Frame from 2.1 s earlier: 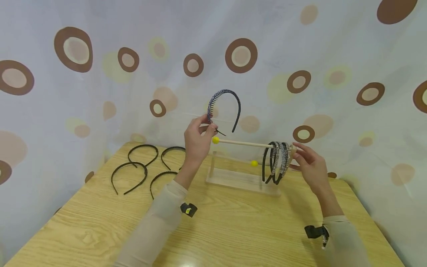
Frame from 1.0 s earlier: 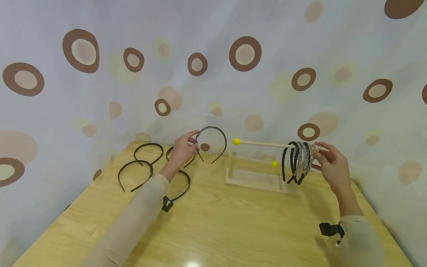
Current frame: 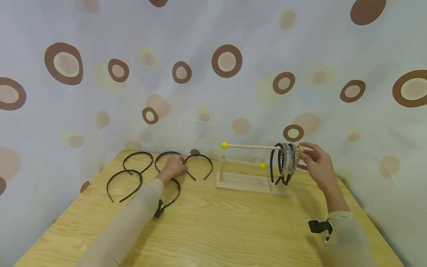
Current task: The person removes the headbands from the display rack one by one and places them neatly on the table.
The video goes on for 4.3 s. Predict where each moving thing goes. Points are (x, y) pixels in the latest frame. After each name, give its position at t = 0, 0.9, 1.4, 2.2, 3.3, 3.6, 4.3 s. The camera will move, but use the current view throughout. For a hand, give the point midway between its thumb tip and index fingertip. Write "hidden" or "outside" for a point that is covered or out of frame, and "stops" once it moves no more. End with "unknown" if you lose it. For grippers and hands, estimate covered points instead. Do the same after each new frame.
left hand: (192, 163) (198, 147) (245, 151) (286, 158) (291, 166) (286, 166) (276, 159)

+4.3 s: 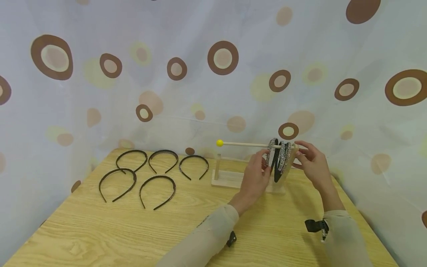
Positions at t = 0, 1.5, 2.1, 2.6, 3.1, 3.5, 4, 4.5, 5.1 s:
black comb-tooth headband with silver trim: (272, 155) (241, 120) (208, 113) (197, 128) (189, 165) (192, 192) (188, 197) stops
left hand: (272, 157) (236, 126) (204, 120) (190, 130) (182, 160) (187, 181) (181, 188) (179, 187) (179, 181)

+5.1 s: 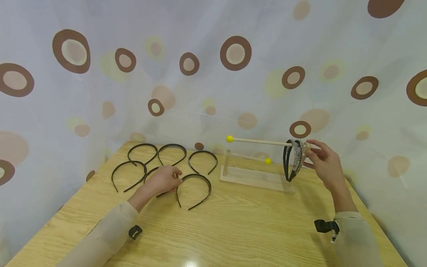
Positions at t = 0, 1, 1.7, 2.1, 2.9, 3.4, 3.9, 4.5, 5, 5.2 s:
black toothed headband with sparkly trim: (292, 159) (292, 159) (297, 157) (295, 157) (272, 147) (259, 134) (250, 126) (237, 129) (235, 153) (234, 162)
wooden display rack with yellow knobs: (262, 164) (258, 163) (260, 164) (261, 164) (265, 166) (268, 168) (277, 171) (286, 172) (292, 173) (292, 173)
left hand: (188, 176) (293, 145) (302, 147) (297, 146) (270, 136) (255, 124) (245, 118) (230, 123) (228, 143) (228, 150)
right hand: (308, 145) (309, 145) (310, 145) (310, 145) (313, 149) (319, 151) (330, 152) (339, 153) (347, 154) (348, 154)

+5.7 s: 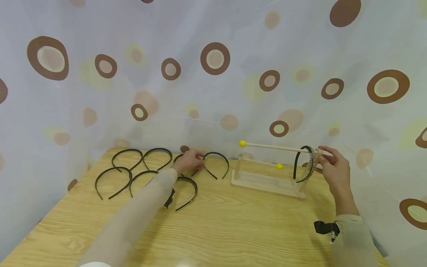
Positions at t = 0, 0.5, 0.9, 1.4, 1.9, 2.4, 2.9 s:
left hand: (210, 158) (214, 152) (234, 142) (278, 166) (306, 167) (313, 162) (316, 161)

